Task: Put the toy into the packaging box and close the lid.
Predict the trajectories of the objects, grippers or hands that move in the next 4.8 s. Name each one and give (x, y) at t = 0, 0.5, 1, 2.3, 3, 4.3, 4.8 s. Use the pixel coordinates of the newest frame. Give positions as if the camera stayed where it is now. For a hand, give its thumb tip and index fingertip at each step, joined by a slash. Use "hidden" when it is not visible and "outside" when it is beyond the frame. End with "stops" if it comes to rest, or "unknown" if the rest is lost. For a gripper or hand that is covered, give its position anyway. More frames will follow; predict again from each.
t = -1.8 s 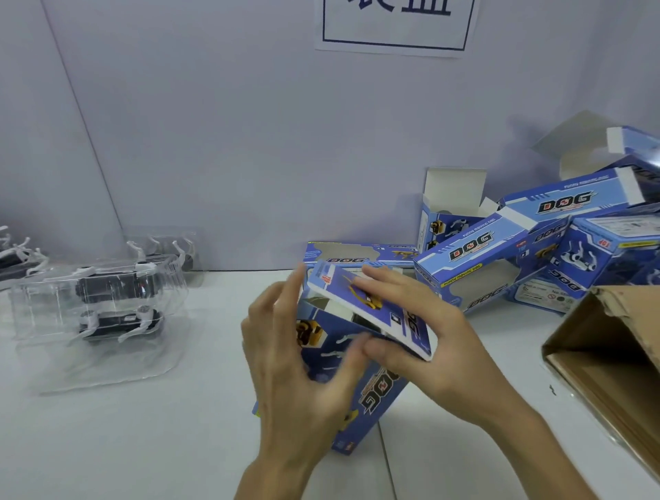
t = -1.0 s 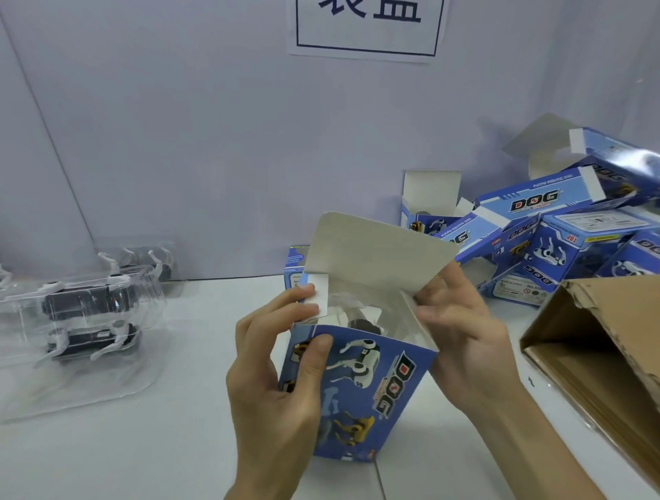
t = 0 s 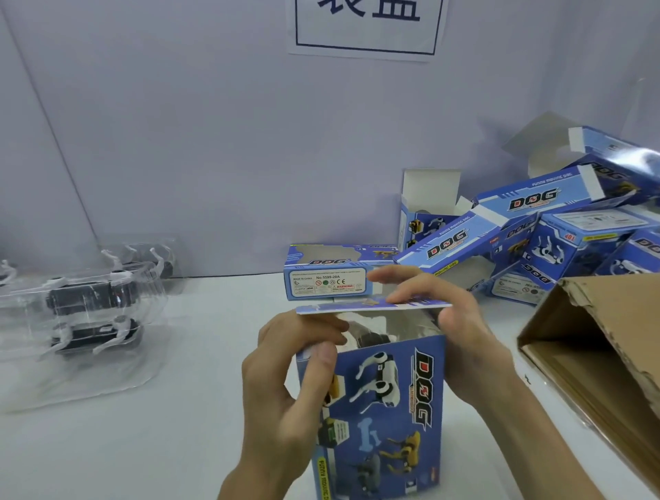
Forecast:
blue DOG toy box: (376, 402) (369, 396) (369, 406) (385, 389) (365, 400) (350, 387) (367, 384)
left hand: (322, 338)/(344, 333) (318, 322)/(333, 305) (319, 332)/(327, 302) (414, 368)/(409, 340) (376, 353)/(379, 331) (355, 340)/(291, 283) (359, 347)/(369, 321)
right hand: (432, 300)/(390, 297) (398, 323)/(391, 307) (394, 319)/(392, 298) (415, 318)/(396, 278) (416, 311)/(379, 316) (388, 317)/(357, 302) (402, 320)/(406, 313)

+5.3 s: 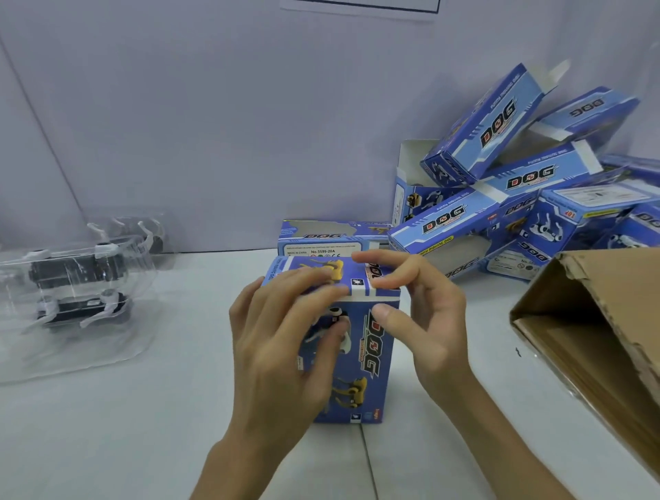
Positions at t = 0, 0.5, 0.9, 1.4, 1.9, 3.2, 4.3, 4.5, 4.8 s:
blue DOG toy box: (345, 345) (337, 339) (336, 329) (333, 330) (322, 320) hidden hidden hidden hidden
robot dog toy in clear tray: (77, 270) (77, 270) (77, 270) (77, 270) (77, 270) (77, 270) (77, 270) (339, 283) (369, 248)
robot dog toy in clear tray: (81, 308) (81, 308) (81, 308) (81, 308) (81, 308) (81, 308) (314, 329) (326, 327) (298, 297)
left hand: (340, 314)/(338, 285) (318, 297)/(313, 287) (321, 302)/(319, 287) (336, 310)/(285, 250) (350, 360)/(335, 283) (273, 306)/(255, 270) (373, 378)/(386, 372) (373, 380)/(394, 366) (337, 357)/(343, 334)
right hand: (381, 302)/(379, 288) (383, 292)/(380, 288) (374, 279)/(356, 266) (368, 286)/(361, 269) (407, 264)/(375, 290) (438, 280)/(469, 245) (388, 287)/(405, 244) (360, 312)/(369, 287) (385, 285)/(404, 276)

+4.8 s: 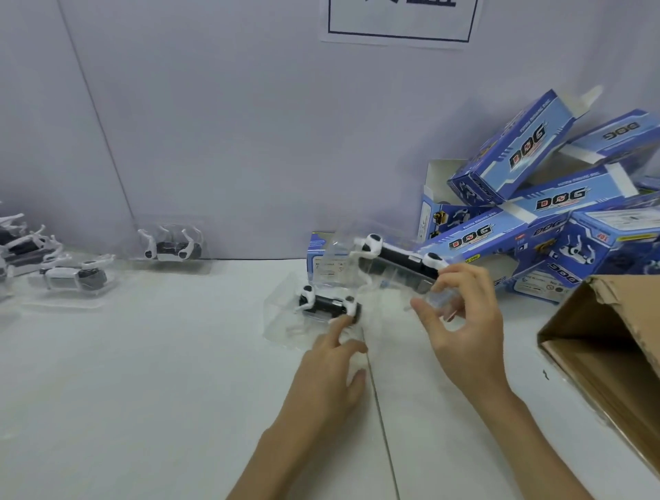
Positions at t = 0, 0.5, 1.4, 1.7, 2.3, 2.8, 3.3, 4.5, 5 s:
blue DOG toy box: (474, 250) (474, 250) (442, 257) (381, 262) (461, 222) (313, 266) (249, 268) (341, 318) (334, 365)
robot dog toy in clear tray: (398, 264) (362, 338) (399, 368) (399, 368) (399, 368) (399, 368) (399, 368) (450, 332) (370, 348)
robot dog toy in clear tray: (328, 306) (265, 276) stops
left hand: (362, 366)/(368, 344) (322, 316)/(305, 313) (325, 322)/(335, 330) (301, 295)/(315, 298) (288, 286)/(315, 286) (272, 295)/(306, 273) (213, 282)/(242, 264) (334, 376)/(319, 288) (325, 405)/(329, 323)
right hand: (411, 299)/(430, 291) (399, 320)/(395, 334) (432, 275)/(451, 240) (400, 310)/(411, 255) (487, 278)/(540, 238) (392, 309)/(373, 298) (386, 402)/(374, 328) (440, 358)/(403, 296) (416, 374)/(371, 354)

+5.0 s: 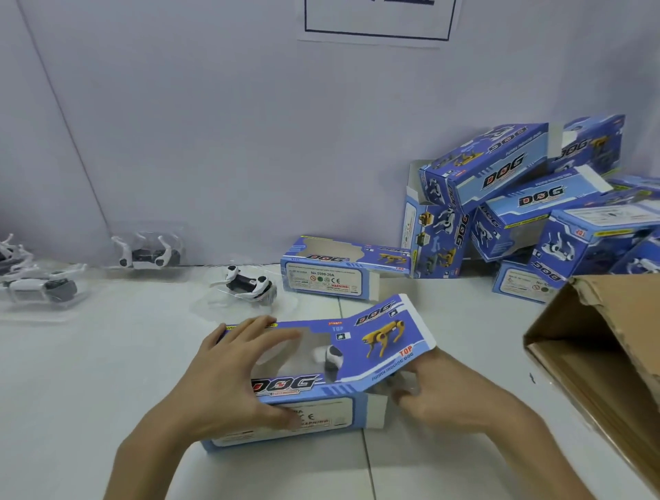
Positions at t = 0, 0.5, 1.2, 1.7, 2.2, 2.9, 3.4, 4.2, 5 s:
blue DOG toy box: (304, 381) (288, 322) (351, 344) (356, 363) (352, 372) (376, 373) (382, 377) (383, 389) (380, 392)
robot dog toy in clear tray: (345, 361) (292, 282) (334, 269) (342, 308) (345, 317) (369, 317) (369, 322) (375, 329) hidden
left hand: (300, 422)/(306, 333) (298, 347)/(265, 287) (294, 305)/(304, 288) (367, 361)/(317, 285) (371, 356)/(301, 286) (373, 355)/(362, 343) (375, 357)/(367, 344) (363, 365)/(361, 348) (352, 363)/(363, 329)
right hand: (397, 384)/(349, 366) (456, 297)/(446, 287) (384, 328)/(375, 284) (412, 309)/(453, 249) (383, 314)/(355, 315) (421, 277)/(430, 263) (414, 298)/(415, 273) (419, 311)/(394, 274) (421, 330)/(420, 314)

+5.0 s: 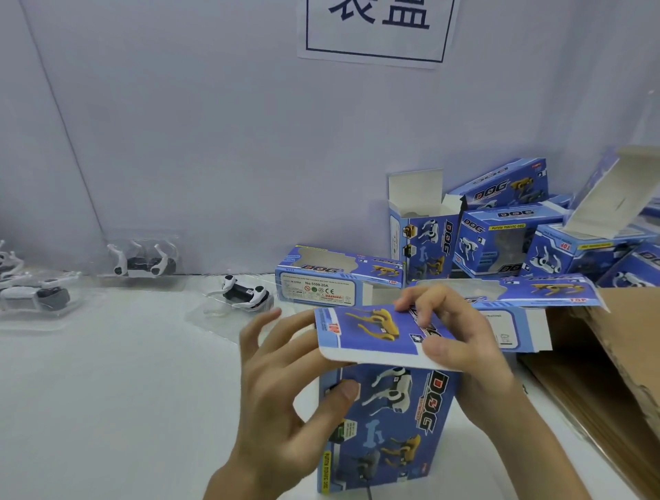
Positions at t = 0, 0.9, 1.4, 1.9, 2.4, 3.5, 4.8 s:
blue DOG toy box: (382, 402) (372, 381) (370, 380) (374, 381) (374, 374) (376, 375) (360, 374)
left hand: (354, 373)/(365, 340) (327, 351)/(341, 325) (345, 344)/(342, 331) (346, 350)/(352, 331) (392, 376)/(402, 342) (388, 360)/(399, 335) (350, 339)/(353, 318)
right hand: (421, 341)/(420, 325) (384, 328)/(365, 302) (397, 324)/(372, 312) (399, 324)/(359, 316) (404, 332)/(397, 329) (421, 331)/(410, 328) (391, 357)/(386, 330)

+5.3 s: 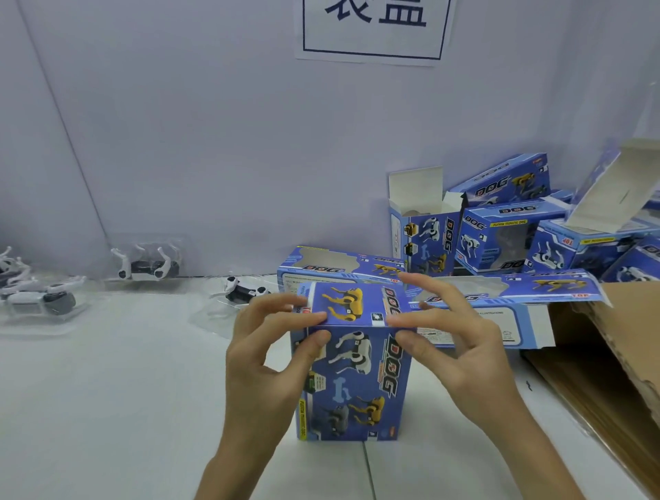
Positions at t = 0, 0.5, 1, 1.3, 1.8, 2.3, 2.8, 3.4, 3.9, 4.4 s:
blue DOG toy box: (351, 363) (339, 344) (498, 214) hidden hidden hidden hidden hidden hidden hidden
blue DOG toy box: (490, 311) (490, 311) (490, 311) (490, 311) (469, 310) (360, 346) (320, 352) (343, 354) (203, 285) (172, 306)
robot dog toy in clear tray: (245, 293) (245, 293) (245, 293) (245, 293) (245, 293) (245, 293) (245, 293) (245, 293) (255, 305) (265, 318)
left hand: (328, 330)/(320, 302) (346, 385)/(348, 310) (327, 348)/(293, 282) (353, 362)/(340, 299) (354, 368)/(346, 317) (394, 398)/(350, 305) (346, 373)/(322, 299) (362, 385)/(332, 309) (241, 309)/(135, 292) (208, 326)/(119, 311)
right hand: (399, 324)/(390, 316) (434, 296)/(385, 317) (552, 273)/(541, 270) (542, 301)/(581, 283) (512, 318)/(529, 276) (405, 330)/(457, 302) (384, 343)/(376, 306) (410, 304)/(408, 280) (276, 359)/(283, 300) (256, 360)/(288, 335)

